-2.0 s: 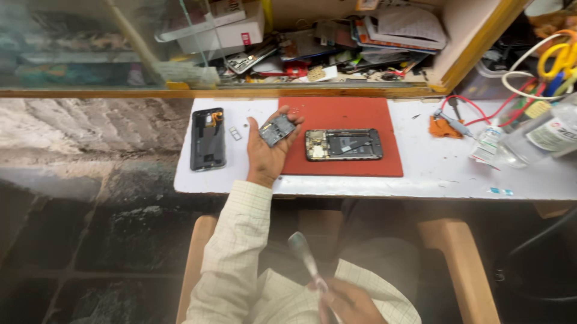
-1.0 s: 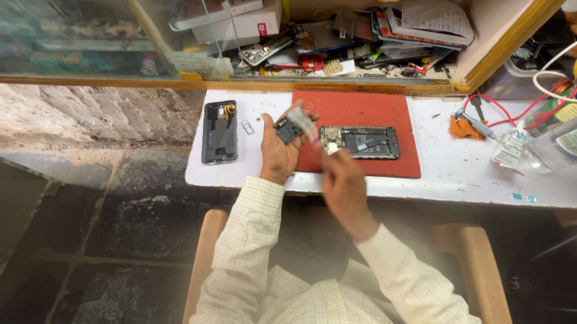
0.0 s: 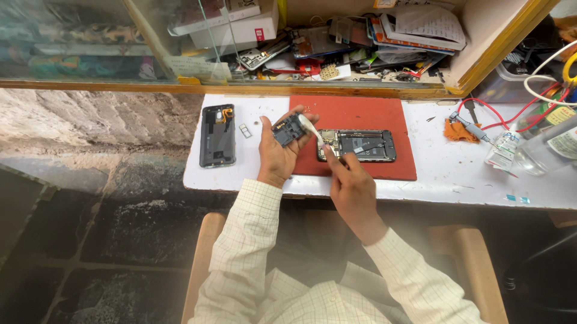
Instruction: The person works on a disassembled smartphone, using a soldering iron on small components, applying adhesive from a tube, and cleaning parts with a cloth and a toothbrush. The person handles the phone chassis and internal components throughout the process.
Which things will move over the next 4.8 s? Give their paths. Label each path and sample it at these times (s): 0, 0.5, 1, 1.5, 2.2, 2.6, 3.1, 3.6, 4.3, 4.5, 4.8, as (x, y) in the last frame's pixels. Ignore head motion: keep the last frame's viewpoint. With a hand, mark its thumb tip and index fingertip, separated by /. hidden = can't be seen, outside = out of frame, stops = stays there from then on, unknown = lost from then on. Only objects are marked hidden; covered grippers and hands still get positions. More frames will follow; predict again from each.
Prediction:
small black plastic phone board cover: (289, 130) (290, 129) (287, 128) (284, 128) (282, 127) (307, 123) (301, 133) (293, 132) (285, 131) (285, 131) (290, 133)
white and purple toothbrush: (325, 148) (321, 158) (313, 170) (305, 171) (296, 163) (318, 135) (296, 139) (306, 153) (304, 167) (305, 167) (298, 155)
left hand: (259, 116)/(300, 108) (259, 117)/(301, 108) (254, 117)/(302, 108) (247, 119)/(294, 108) (260, 116)/(293, 104) (299, 122)/(298, 108) (286, 115)/(309, 115) (255, 118)/(306, 109) (247, 118)/(297, 111) stops
right hand: (334, 173)/(323, 149) (332, 177)/(317, 152) (326, 191)/(311, 169) (323, 187)/(310, 161) (310, 182)/(302, 159) (319, 140)/(320, 139) (314, 140)/(314, 132) (322, 168)/(319, 144) (321, 182)/(319, 158) (323, 178)/(320, 156) (311, 172)/(308, 151)

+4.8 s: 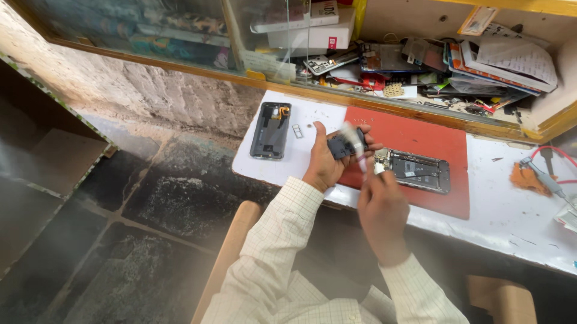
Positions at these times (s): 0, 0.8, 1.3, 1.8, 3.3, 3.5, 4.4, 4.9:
white and purple toothbrush: (363, 165) (376, 170) (375, 187) (401, 187) (508, 189) stops
orange cloth: (527, 179) (527, 179) (527, 179) (527, 179) (451, 172) (395, 169) (378, 152) (355, 162)
left hand: (310, 122)/(363, 129) (310, 124)/(360, 131) (310, 123)/(359, 130) (308, 124)/(359, 130) (325, 122)/(362, 132) (324, 122)/(361, 132) (336, 127)/(363, 134) (323, 123)/(355, 127)
right hand: (360, 187)/(362, 165) (371, 192)/(371, 170) (378, 199)/(377, 177) (409, 200)/(406, 187) (471, 175)/(470, 167) (411, 163)/(407, 160) (391, 152)/(395, 146) (356, 175)/(356, 167)

